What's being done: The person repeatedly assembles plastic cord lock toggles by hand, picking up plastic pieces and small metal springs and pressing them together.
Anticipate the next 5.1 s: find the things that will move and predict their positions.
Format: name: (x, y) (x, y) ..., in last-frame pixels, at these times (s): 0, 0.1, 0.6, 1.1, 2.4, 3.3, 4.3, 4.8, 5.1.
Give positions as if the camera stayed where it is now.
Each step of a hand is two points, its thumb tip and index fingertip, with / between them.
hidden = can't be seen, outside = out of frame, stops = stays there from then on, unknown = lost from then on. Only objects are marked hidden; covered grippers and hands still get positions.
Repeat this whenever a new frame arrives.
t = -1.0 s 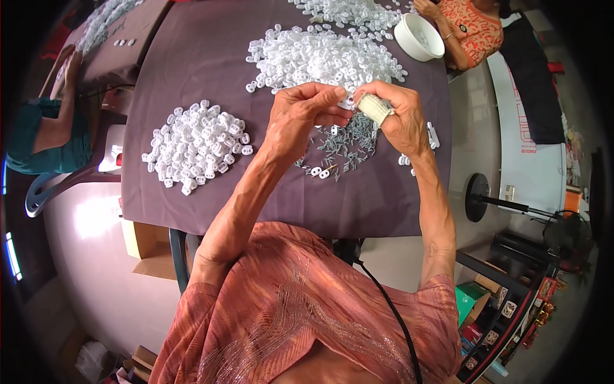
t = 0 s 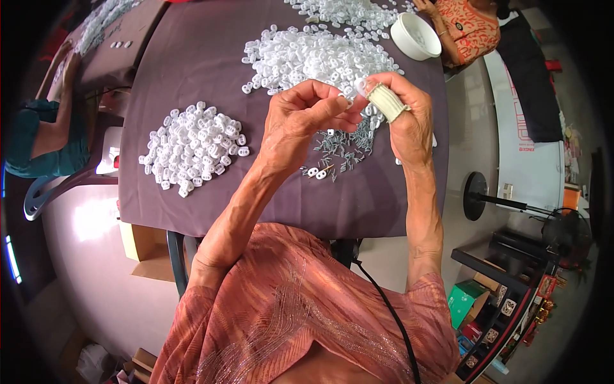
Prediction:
white plastic toggle plunger: (342, 97) (344, 97) (350, 96) (343, 94) hidden (317, 80) (329, 82) stops
translucent white toggle housing: (362, 86) (363, 87) (376, 82) (373, 79) hidden hidden hidden hidden hidden
translucent white toggle housing: hidden hidden hidden hidden hidden (341, 84) (367, 91) (356, 93) (364, 96)
small metal spring: hidden hidden (360, 94) (353, 87) hidden hidden (344, 81) (343, 83) (347, 88)
left hand: (341, 95)/(341, 101) (343, 98)/(342, 103) (345, 98)/(347, 92) (348, 104)/(347, 87) (263, 63)/(271, 65) (316, 81)/(323, 82) (324, 83)/(333, 81) (327, 86)/(334, 84) (322, 83)/(334, 82)
right hand: (371, 91)/(363, 89) (374, 91)/(365, 89) (394, 81)/(379, 69) (387, 79)/(376, 63) (296, 105)/(297, 103) (353, 91)/(345, 76) (381, 102)/(377, 77) (367, 108)/(365, 82) (370, 116)/(369, 91)

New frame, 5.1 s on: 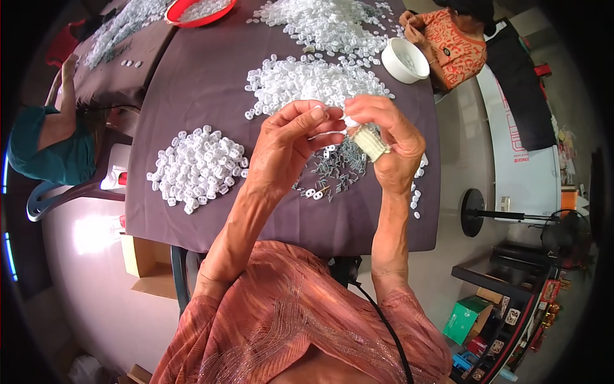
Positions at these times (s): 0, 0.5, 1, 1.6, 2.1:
white plastic toggle plunger: (320, 108) (332, 122) (333, 115) (348, 117) (348, 113)
translucent white toggle housing: (350, 120) (346, 133) (349, 120) (370, 106) (367, 106)
small metal spring: (336, 113) (341, 120) (349, 118) (358, 115) (358, 112)
left hand: (314, 110)/(325, 109) (330, 121)/(337, 118) (335, 118)/(339, 111) (349, 119)/(352, 118) (353, 117)/(355, 119)
right hand: (356, 137)/(354, 116) (357, 139)/(350, 125) (360, 129)/(361, 117) (382, 111)/(375, 97) (377, 112)/(376, 93)

